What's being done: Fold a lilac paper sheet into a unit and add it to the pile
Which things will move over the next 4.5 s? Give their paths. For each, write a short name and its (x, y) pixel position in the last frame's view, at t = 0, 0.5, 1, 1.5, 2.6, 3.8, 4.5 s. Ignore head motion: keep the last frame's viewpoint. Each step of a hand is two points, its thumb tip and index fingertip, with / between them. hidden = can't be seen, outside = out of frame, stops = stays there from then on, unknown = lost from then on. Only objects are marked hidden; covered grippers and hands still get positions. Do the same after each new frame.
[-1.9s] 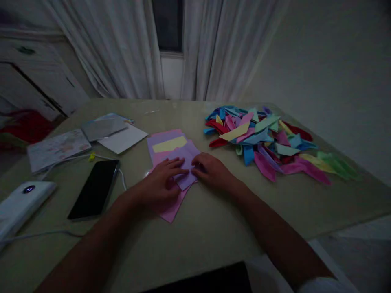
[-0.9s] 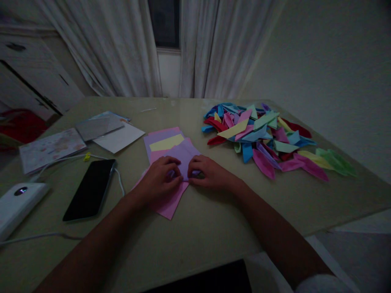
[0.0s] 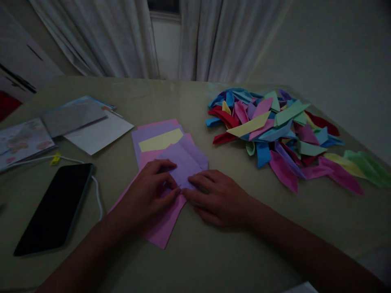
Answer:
lilac paper sheet: (183, 164) (183, 166) (185, 166) (189, 170) (185, 172) (185, 171) (187, 168)
left hand: (176, 188)/(174, 191) (176, 188)/(176, 184) (173, 182)/(178, 174) (179, 207)/(190, 192) (173, 207)/(193, 205) (178, 206)/(196, 200) (178, 205)/(191, 187)
right hand: (197, 207)/(183, 192) (196, 219)/(186, 196) (194, 221)/(188, 195) (206, 176)/(205, 162) (197, 189)/(204, 189) (199, 191)/(203, 186) (208, 184)/(203, 180)

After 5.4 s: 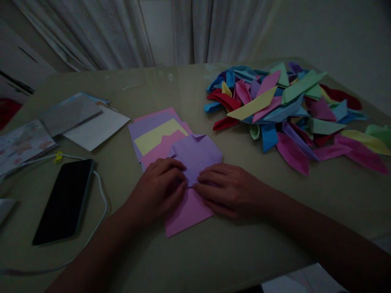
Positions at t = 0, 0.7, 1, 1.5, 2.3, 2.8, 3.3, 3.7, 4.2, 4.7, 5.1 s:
lilac paper sheet: (194, 160) (195, 161) (195, 161) (194, 161) (193, 160) (193, 161) (195, 166) (195, 169) (190, 158) (177, 152) (180, 154)
left hand: (184, 182)/(185, 182) (187, 179)/(187, 178) (187, 180)/(187, 179) (185, 179)/(187, 176) (168, 164)/(172, 158) (172, 159)/(172, 166) (175, 162)/(174, 158) (176, 163)/(174, 159) (172, 158)/(173, 166) (159, 147)/(155, 142) (163, 155)/(167, 155)
right hand: (205, 199)/(196, 198) (202, 206)/(193, 197) (202, 203)/(192, 192) (201, 205)/(194, 194) (214, 176)/(212, 179) (211, 159)/(214, 167) (210, 160)/(215, 161) (206, 164)/(210, 161) (207, 148)/(212, 149) (201, 144)/(206, 148) (201, 141)/(204, 146)

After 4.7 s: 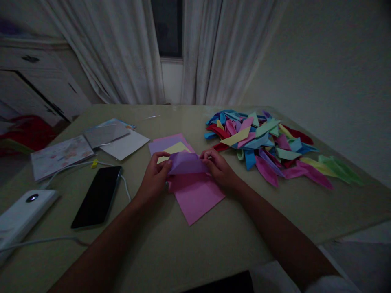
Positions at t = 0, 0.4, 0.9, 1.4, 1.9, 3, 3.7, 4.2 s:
lilac paper sheet: (186, 164) (188, 165) (191, 170) (192, 170) (189, 167) (189, 154) stops
left hand: (176, 159)/(170, 156) (178, 164)/(178, 166) (178, 165)/(178, 164) (181, 169)/(178, 172) (181, 166)/(177, 168) (180, 162)/(175, 162) (189, 172)/(186, 167) (192, 174)/(188, 168)
right hand: (203, 159)/(206, 163) (202, 158)/(204, 161) (199, 159)/(201, 158) (201, 158)/(200, 159) (200, 158)/(200, 163) (192, 182)/(184, 175) (191, 172)/(192, 173) (191, 170)/(196, 171)

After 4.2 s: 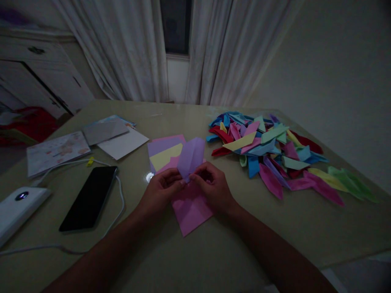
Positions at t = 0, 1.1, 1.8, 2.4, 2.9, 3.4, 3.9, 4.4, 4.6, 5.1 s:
lilac paper sheet: (191, 160) (184, 162) (187, 192) (190, 199) (188, 198) (190, 198) (189, 199) (188, 200) stops
left hand: (190, 181)/(186, 173) (188, 179)/(187, 175) (184, 172)/(183, 175) (188, 176)/(186, 181) (185, 173)/(183, 178) (185, 173)/(183, 178) (184, 172)/(182, 178) (185, 174)/(182, 179) stops
right hand: (190, 175)/(195, 177) (186, 178)/(194, 186) (188, 178)/(194, 185) (190, 176)/(191, 181) (188, 182)/(187, 173) (194, 179)/(187, 177) (193, 180)/(189, 179) (194, 185)/(187, 183) (195, 185)/(188, 184) (188, 182)/(190, 180)

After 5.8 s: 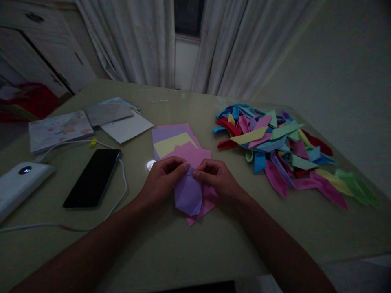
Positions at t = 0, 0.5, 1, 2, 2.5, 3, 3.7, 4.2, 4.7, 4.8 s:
lilac paper sheet: (188, 192) (187, 194) (183, 191) (195, 155) (196, 152) (196, 154) (195, 154) (194, 154) (196, 152) (196, 151)
left hand: (191, 164)/(188, 168) (194, 166)/(190, 170) (194, 168)/(190, 167) (187, 160)/(180, 148) (187, 163)/(180, 144) (188, 165)/(184, 147) (186, 163)/(184, 145) (187, 166)/(185, 155) (186, 167)/(188, 164) (186, 166)/(185, 164)
right hand: (191, 174)/(198, 177) (192, 174)/(195, 178) (191, 173)/(194, 178) (208, 154)/(212, 166) (210, 152)/(211, 150) (207, 157)/(212, 143) (204, 158)/(208, 146) (204, 157)/(209, 144) (209, 155)/(212, 140) (209, 156)/(210, 141)

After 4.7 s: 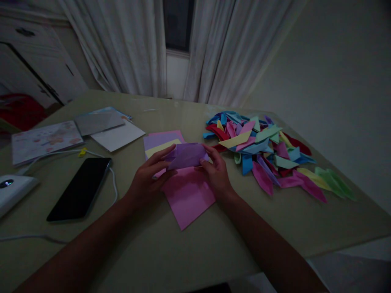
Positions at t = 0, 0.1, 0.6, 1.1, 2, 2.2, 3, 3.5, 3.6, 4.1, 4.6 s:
lilac paper sheet: (186, 156) (186, 156) (187, 157) (183, 164) (191, 187) (193, 177) (193, 194) (188, 197) (188, 197) (192, 192) (187, 195)
left hand: (176, 171)/(178, 169) (176, 170)/(176, 169) (173, 171)/(176, 168) (171, 169)/(180, 165) (169, 170)/(178, 168) (177, 175)/(183, 168) (183, 177)/(182, 177) (182, 175)/(181, 167) (182, 177)/(182, 166) (184, 173)/(180, 174) (186, 172)/(186, 176)
right hand: (199, 159)/(201, 145) (198, 160)/(200, 146) (199, 161)/(200, 147) (191, 170)/(188, 162) (183, 190)/(186, 184) (191, 168)/(195, 169) (188, 178)/(191, 176) (188, 181)/(192, 180) (187, 183)/(191, 180) (186, 176)/(192, 175) (188, 174)/(191, 175)

